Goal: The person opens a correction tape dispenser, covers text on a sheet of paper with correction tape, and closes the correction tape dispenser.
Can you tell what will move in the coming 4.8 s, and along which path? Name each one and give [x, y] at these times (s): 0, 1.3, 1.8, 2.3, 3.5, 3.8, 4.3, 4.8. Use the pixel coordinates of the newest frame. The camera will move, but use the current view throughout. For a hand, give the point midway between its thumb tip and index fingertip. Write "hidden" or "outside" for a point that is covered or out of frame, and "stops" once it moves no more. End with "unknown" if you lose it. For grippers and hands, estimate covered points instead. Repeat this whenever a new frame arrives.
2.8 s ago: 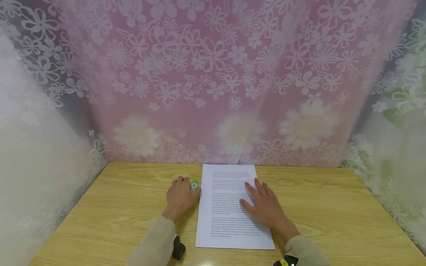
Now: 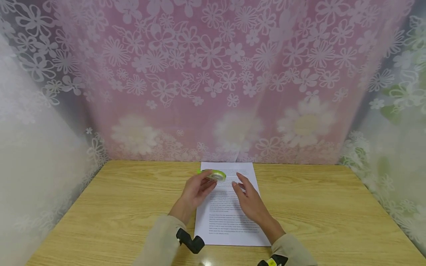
green correction tape dispenser: [215, 175] [229, 185] [234, 190] [234, 190] [239, 185] stops
left hand: [216, 171] [229, 181] [235, 186] [236, 186] [227, 182] [229, 186] [232, 189] [231, 193]
right hand: [239, 177] [242, 176] [242, 177] [241, 181] [250, 179] stops

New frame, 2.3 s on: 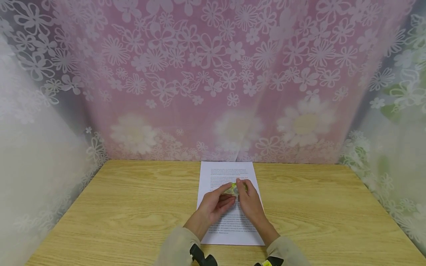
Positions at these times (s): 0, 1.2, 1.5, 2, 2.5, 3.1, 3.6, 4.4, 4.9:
left hand: [236, 186] [227, 181] [229, 186] [232, 189] [231, 192] [232, 196] [236, 198] [239, 197] [234, 193]
right hand: [241, 180] [250, 179] [251, 179] [249, 179] [251, 180] [250, 180] [251, 181] [250, 182] [246, 181]

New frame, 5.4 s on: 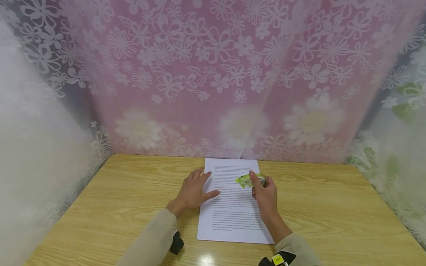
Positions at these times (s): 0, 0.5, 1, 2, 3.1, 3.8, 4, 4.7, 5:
green correction tape dispenser: [249, 181] [251, 182] [255, 181] [246, 170] [230, 167] stops
right hand: [258, 176] [261, 176] [263, 175] [252, 164] [232, 162] stops

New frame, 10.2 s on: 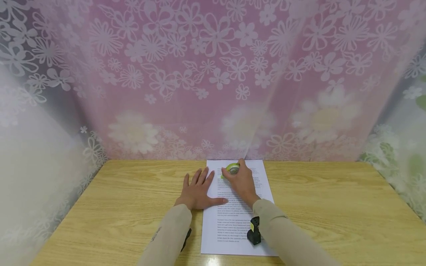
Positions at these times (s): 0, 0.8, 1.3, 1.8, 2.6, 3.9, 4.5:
green correction tape dispenser: [232, 170] [234, 170] [235, 169] [236, 170] [238, 169] [241, 170] [243, 169]
right hand: [232, 168] [234, 168] [235, 168] [236, 168] [238, 168] [241, 168] [243, 168]

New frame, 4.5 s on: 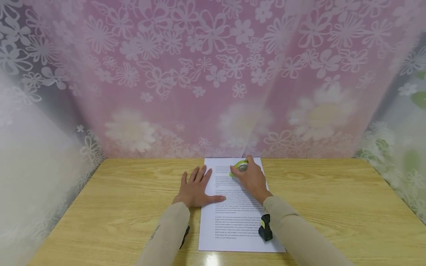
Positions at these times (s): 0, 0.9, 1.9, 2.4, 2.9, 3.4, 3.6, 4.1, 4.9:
green correction tape dispenser: [240, 167] [244, 167] [247, 168] [248, 167] [248, 167] [250, 167] [250, 167] [251, 167] [254, 167]
right hand: [241, 165] [244, 166] [248, 166] [248, 166] [248, 166] [250, 166] [250, 166] [252, 165] [254, 166]

